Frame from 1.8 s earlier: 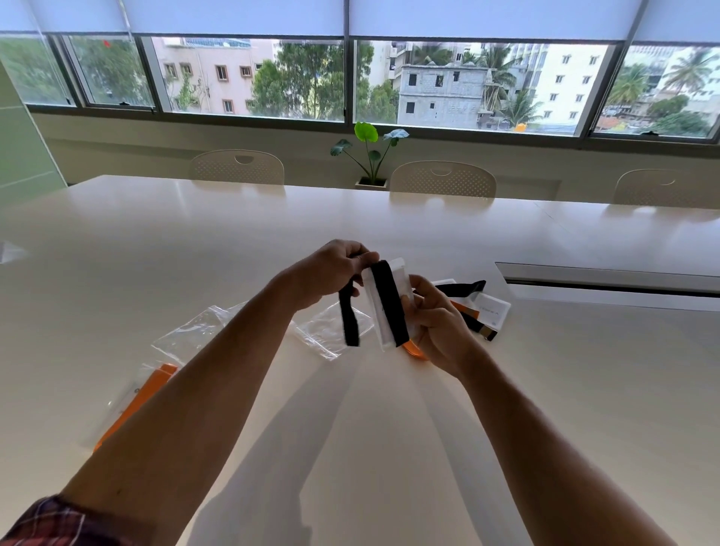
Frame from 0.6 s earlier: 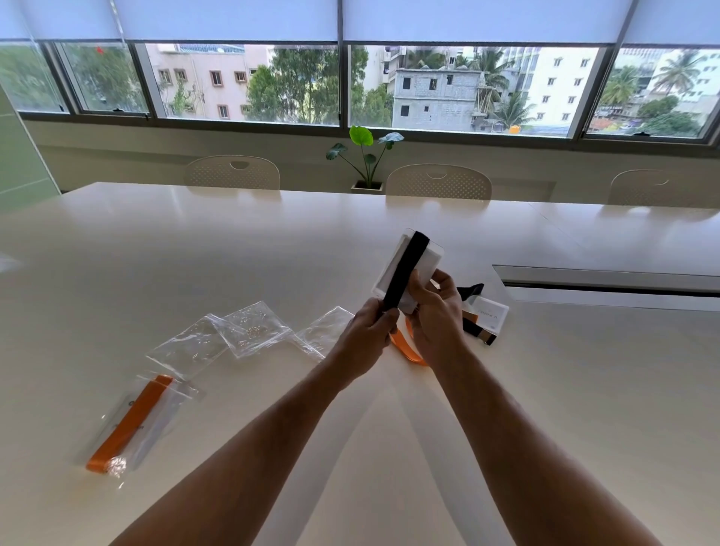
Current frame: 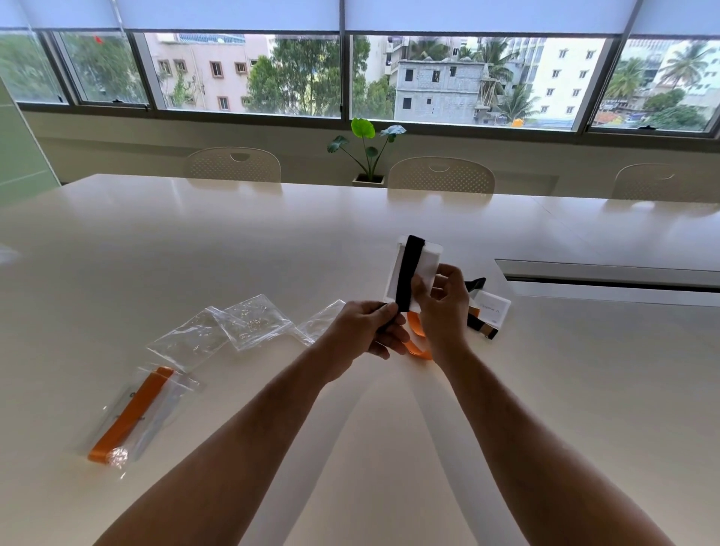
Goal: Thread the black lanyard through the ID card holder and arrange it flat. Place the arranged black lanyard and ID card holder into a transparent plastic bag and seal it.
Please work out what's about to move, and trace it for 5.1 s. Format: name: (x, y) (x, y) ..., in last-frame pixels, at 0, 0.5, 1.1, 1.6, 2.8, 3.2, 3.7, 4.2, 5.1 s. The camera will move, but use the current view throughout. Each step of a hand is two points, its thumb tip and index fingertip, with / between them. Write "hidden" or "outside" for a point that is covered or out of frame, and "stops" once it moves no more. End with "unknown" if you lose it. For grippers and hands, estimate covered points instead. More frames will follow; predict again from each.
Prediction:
ID card holder with black lanyard: (412, 274) (387, 290) (379, 323) (376, 370) (373, 383) stops
transparent zip bag: (322, 322) (322, 322) (322, 322) (322, 322) (322, 322) (321, 331) (320, 320) (334, 308) (340, 294)
left hand: (393, 304)/(404, 324) (384, 289)/(397, 310) (377, 308)/(376, 311) (376, 346)/(365, 331) (300, 348)/(327, 324) (320, 337)/(324, 336) (316, 330)/(332, 315) (336, 309)/(338, 314) (367, 307)/(355, 310)
right hand: (415, 275)/(428, 272) (394, 304)/(397, 289) (379, 325)/(385, 311) (375, 368)/(378, 342) (396, 328)/(388, 322) (400, 343)/(393, 335) (399, 345)/(394, 335) (393, 325)/(390, 317) (372, 302)/(361, 306)

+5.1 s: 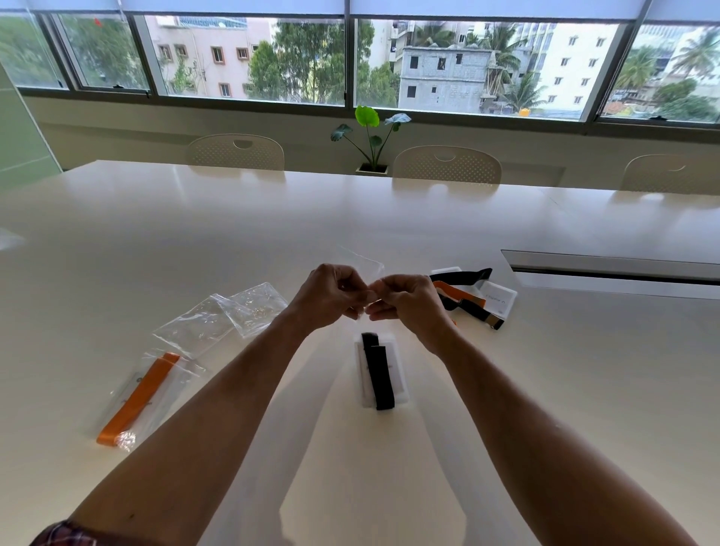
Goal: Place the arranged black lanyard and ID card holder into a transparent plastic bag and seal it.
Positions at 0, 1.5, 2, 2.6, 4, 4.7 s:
transparent zip bag: (358, 276) (379, 283) (379, 295) (373, 288) (374, 288) (364, 298)
left hand: (374, 296)/(362, 299) (369, 282)/(365, 292) (372, 289)/(375, 301) (358, 275)/(357, 288) (373, 285)/(368, 280) (383, 327)/(377, 268)
right hand: (379, 290)/(367, 294) (384, 283)/(383, 296) (402, 300)/(384, 303) (390, 287)/(388, 301) (368, 310)/(379, 266) (369, 300)/(367, 286)

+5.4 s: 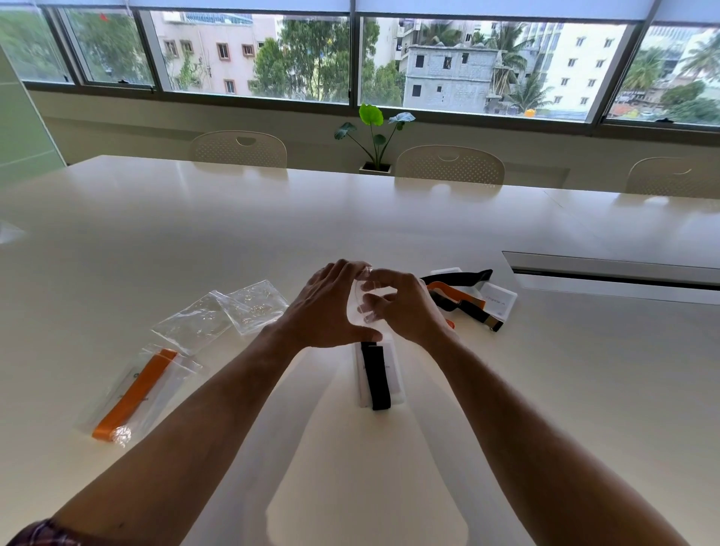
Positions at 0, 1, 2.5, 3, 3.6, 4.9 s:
ID card holder with black lanyard: (377, 373) (376, 369) (382, 275) (364, 282) (354, 284) (367, 306)
transparent zip bag: (359, 296) (332, 293) (347, 286) (357, 282) (355, 284) (365, 306)
left hand: (380, 336)/(367, 270) (348, 320)/(337, 269) (374, 315)/(345, 269) (383, 312)/(352, 264) (381, 306)/(348, 261) (355, 264)/(351, 265)
right hand: (365, 295)/(358, 279) (366, 347)/(366, 336) (403, 258)/(413, 251) (366, 275)/(377, 266) (355, 272)/(358, 288) (391, 282)/(390, 280)

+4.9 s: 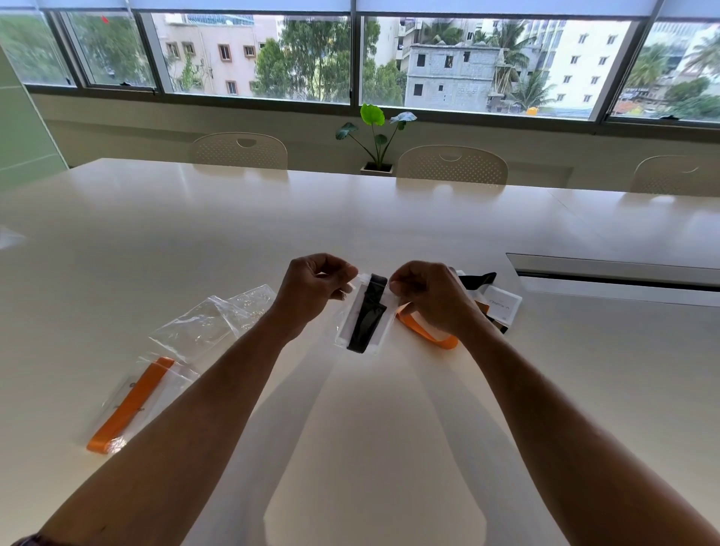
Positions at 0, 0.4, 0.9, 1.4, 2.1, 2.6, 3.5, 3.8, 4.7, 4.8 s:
ID card holder with black lanyard: (368, 313) (374, 309) (374, 307) (383, 314) (381, 311) (377, 309) (377, 307) (379, 308) (364, 317) (355, 322)
transparent zip bag: (366, 313) (372, 309) (373, 308) (380, 315) (377, 312) (373, 310) (376, 308) (376, 309) (363, 318) (353, 323)
left hand: (356, 269)/(351, 271) (351, 267)/(348, 271) (350, 270)/(348, 272) (346, 282)/(351, 285) (336, 281)/(348, 286) (331, 283)/(347, 288) (351, 274)/(349, 279) (351, 276)/(350, 280) (353, 287)/(343, 285) (353, 300)/(338, 288)
right hand: (393, 288)/(391, 285) (397, 276)/(403, 277) (403, 286)/(403, 284) (423, 301)/(405, 290) (417, 294)/(402, 283) (415, 290)/(401, 282) (406, 280)/(405, 281) (410, 277)/(407, 280) (375, 309)/(378, 298) (368, 313)/(371, 303)

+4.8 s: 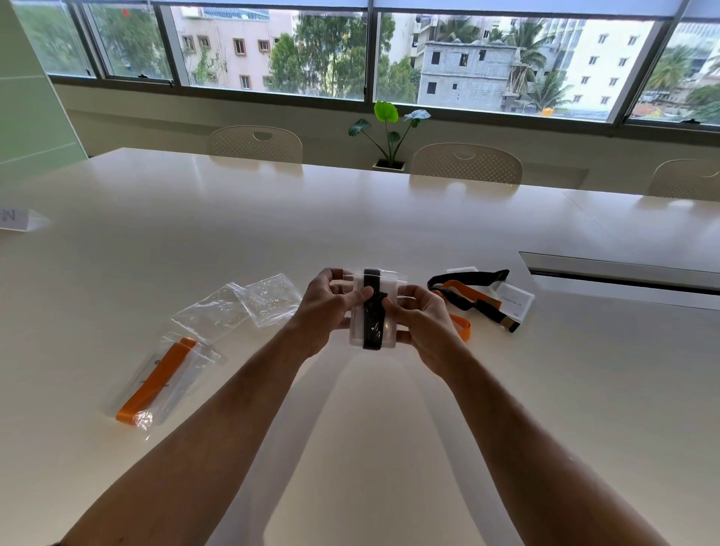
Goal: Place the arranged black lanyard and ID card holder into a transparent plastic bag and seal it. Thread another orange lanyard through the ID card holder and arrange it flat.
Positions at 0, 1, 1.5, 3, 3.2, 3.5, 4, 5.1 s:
ID card holder with black lanyard: (374, 308) (264, 393) (276, 366) stops
transparent zip bag: (374, 308) (268, 392) (277, 366) stops
transparent zip bag: (269, 299) (269, 299) (278, 302) (342, 290) stops
ID card holder with orange lanyard: (464, 301) (464, 301) (464, 301) (467, 294) (465, 301) (460, 278) (451, 268) (471, 257)
left hand: (370, 289)/(355, 277) (278, 347)/(270, 330) (289, 320)/(279, 301) (424, 318)/(431, 322) (431, 306)/(440, 312) (438, 258)/(448, 255) (415, 231)/(428, 230) (463, 309)/(453, 285)
right hand: (384, 303)/(386, 293) (347, 340)/(355, 325) (351, 334)/(361, 312) (434, 320)/(433, 309) (436, 325)/(451, 293) (442, 321)/(453, 301) (468, 294)/(459, 285) (501, 215)/(485, 196)

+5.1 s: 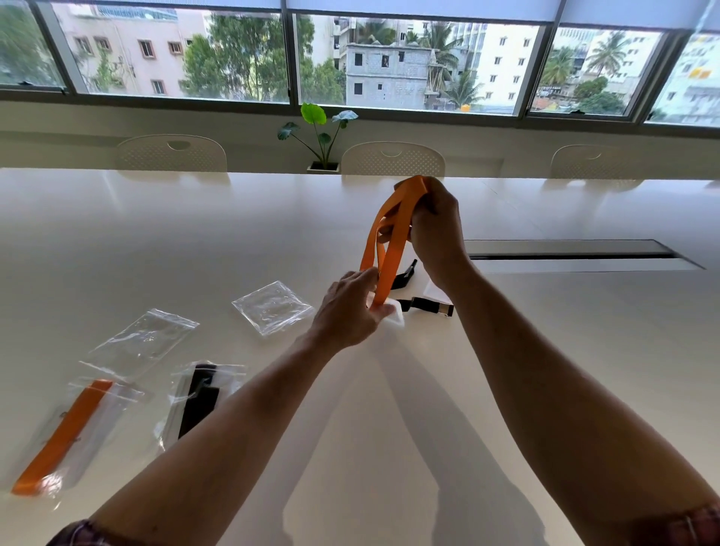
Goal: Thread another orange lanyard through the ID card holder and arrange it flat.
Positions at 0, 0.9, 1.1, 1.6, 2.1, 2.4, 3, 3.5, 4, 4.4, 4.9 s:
ID card holder with orange lanyard: (387, 253) (380, 294) (384, 290) (381, 277) (379, 257) (386, 229) (390, 200) (365, 242) (385, 228) (386, 244) (365, 284)
left hand: (396, 303)/(384, 281) (358, 264)/(359, 265) (341, 260)/(349, 268) (354, 289)/(338, 260) (362, 273)/(371, 263) (376, 270)/(378, 268) (384, 290)/(370, 281) (373, 258)/(372, 247) (375, 273)/(384, 289) (385, 272)/(385, 290) (360, 233)/(359, 235)
right hand: (418, 209)/(400, 192) (370, 269)/(376, 276) (382, 268)/(383, 270) (385, 252)/(388, 251) (386, 226)/(389, 229) (398, 200)/(399, 199) (405, 181)/(408, 176) (369, 213)/(371, 208) (403, 206)/(408, 205) (395, 217)/(399, 214) (368, 260)/(363, 250)

